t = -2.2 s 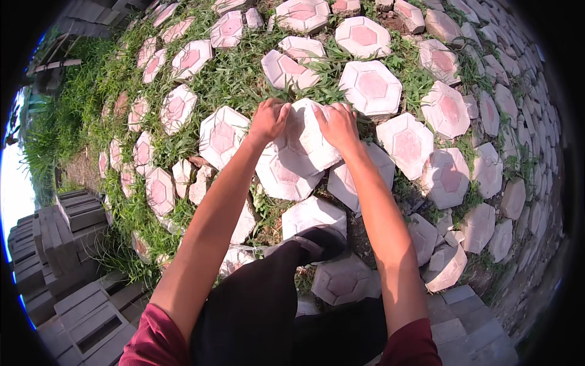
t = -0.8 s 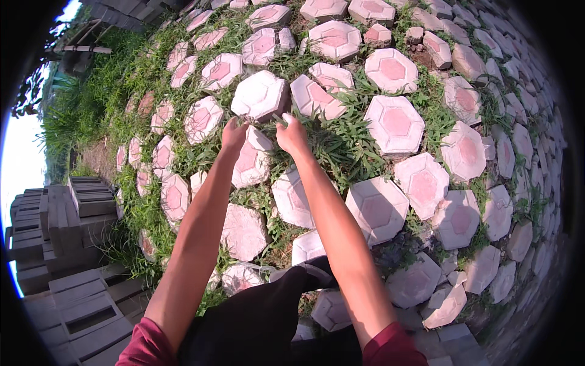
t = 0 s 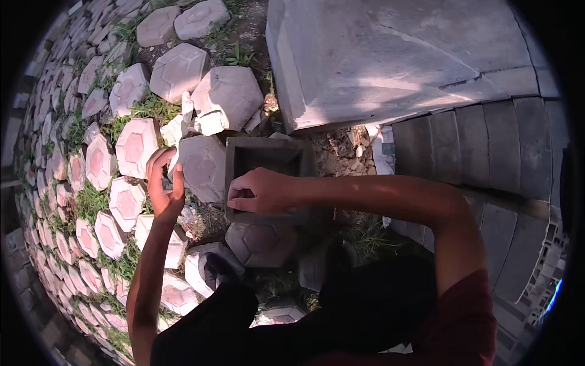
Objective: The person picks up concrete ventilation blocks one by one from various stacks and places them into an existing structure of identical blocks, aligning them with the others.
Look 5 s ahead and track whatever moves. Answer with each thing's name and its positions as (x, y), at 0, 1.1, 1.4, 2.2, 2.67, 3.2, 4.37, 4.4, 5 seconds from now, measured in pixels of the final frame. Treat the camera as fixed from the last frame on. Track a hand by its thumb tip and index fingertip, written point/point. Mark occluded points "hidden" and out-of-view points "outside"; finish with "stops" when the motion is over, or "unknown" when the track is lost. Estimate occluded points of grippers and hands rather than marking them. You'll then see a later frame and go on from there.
white plastic sack: (382, 151) (382, 151) (382, 151) (382, 151) (382, 151) (387, 160) (404, 181) (408, 181) (429, 188)
left hand: (178, 165)/(173, 151) (315, 173)/(323, 158) (318, 171)/(322, 157) (324, 173)/(329, 162) (315, 170)/(316, 157) stops
right hand: (234, 206)/(238, 200) (320, 214)/(324, 197) (352, 157)/(355, 147) (360, 166)/(364, 163) (344, 213)/(350, 214) (365, 178)/(373, 170) (374, 206)/(375, 201) (375, 201)/(377, 196) (344, 148)/(346, 143)

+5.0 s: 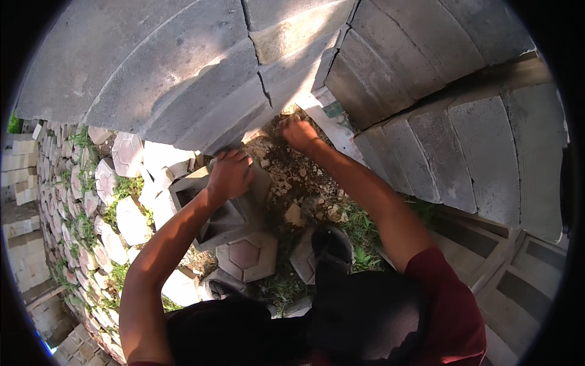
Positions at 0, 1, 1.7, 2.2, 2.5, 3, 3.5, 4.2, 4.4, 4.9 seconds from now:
left hand: (252, 169)/(249, 160) (253, 172)/(249, 163) (250, 172)/(246, 164) (253, 172)/(250, 163) (263, 170)/(260, 160) (252, 165)/(254, 150) (252, 169)/(254, 155) (233, 173)/(231, 152) (236, 172)/(233, 152) (238, 172)/(235, 153)
right hand: (286, 131)/(288, 125) (287, 195)/(289, 193) (293, 136)/(293, 133) (290, 117)/(295, 119) (315, 138)/(311, 129) (256, 146)/(255, 148) (316, 186)/(318, 183) (285, 153)/(287, 149) (275, 152)/(279, 145) (296, 166)/(294, 159)

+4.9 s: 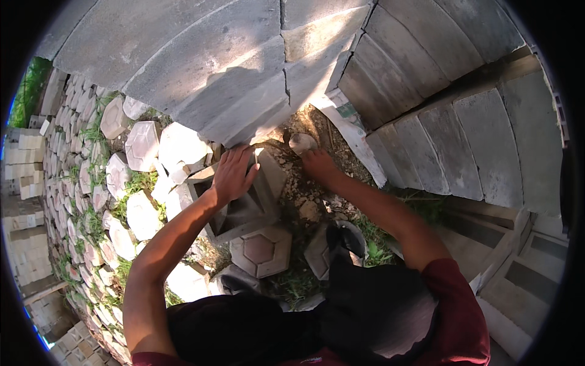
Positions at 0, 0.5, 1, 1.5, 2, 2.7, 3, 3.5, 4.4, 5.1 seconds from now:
square concrete ventilation block: (231, 198) (231, 198) (231, 198) (231, 198) (230, 196) (277, 177) (315, 134) (327, 123) stops
small flat stone fragment: (303, 143) (299, 143) (299, 140) (317, 163) (334, 187) hidden hidden hidden hidden hidden
left hand: (256, 167)/(253, 148) (254, 167)/(252, 149) (256, 165)/(254, 149) (247, 168)/(244, 144) (210, 194)/(199, 191) (246, 189)/(242, 177) (287, 148)/(282, 145) (307, 133)/(300, 133) (320, 150)/(310, 149) (317, 150)/(306, 151)
right hand: (308, 165)/(306, 159) (322, 196)/(325, 194) (305, 164)/(299, 156) (326, 166)/(323, 161) (255, 194)/(268, 172) (310, 175)/(318, 165) (346, 129)/(349, 121) (350, 108)/(350, 108) (378, 142)/(377, 130) (368, 168)/(379, 173)

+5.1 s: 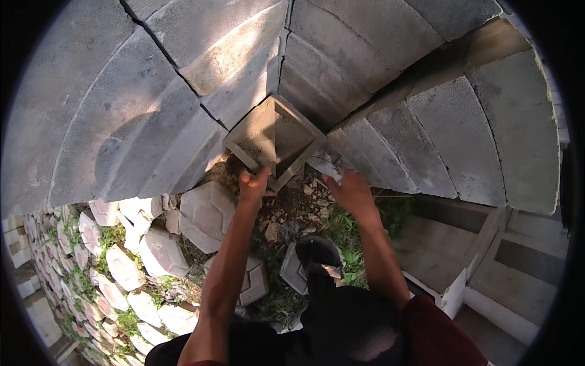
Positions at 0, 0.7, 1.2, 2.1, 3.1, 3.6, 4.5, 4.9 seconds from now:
left hand: (270, 169)/(261, 170) (273, 170)/(262, 165) (276, 164)/(264, 158) (263, 163)/(250, 154) (264, 155)/(240, 152) (270, 155)/(244, 147) (268, 156)/(256, 148) (267, 156)/(258, 150)
right hand: (326, 178)/(341, 178) (288, 159)/(291, 163) (293, 155)/(296, 156) (285, 167)/(286, 169) (284, 164)/(287, 171) (282, 167)/(285, 169) (284, 168)/(284, 171) (281, 169)/(282, 176)

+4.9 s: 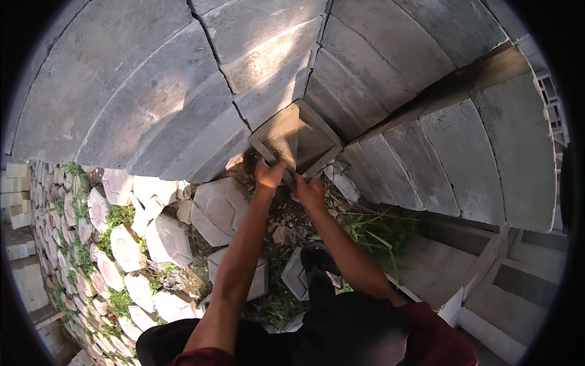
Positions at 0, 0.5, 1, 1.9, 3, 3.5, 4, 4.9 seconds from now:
square concrete ventilation block: (295, 143) (295, 144) (292, 146) (283, 155) (295, 146) (292, 140) (296, 133) (300, 135)
left hand: (284, 161)/(276, 155) (285, 162)/(268, 152) (286, 164)/(268, 150) (269, 182)/(257, 172) (283, 168)/(270, 154) (282, 160)/(268, 148) (291, 157)/(276, 143) (286, 170)/(282, 163)
right hand: (296, 175)/(296, 182) (296, 175)/(297, 180) (299, 175)/(302, 170) (286, 191)/(291, 187) (297, 179)/(302, 175) (300, 172)/(304, 166) (307, 168)/(311, 163) (315, 180)/(321, 176)

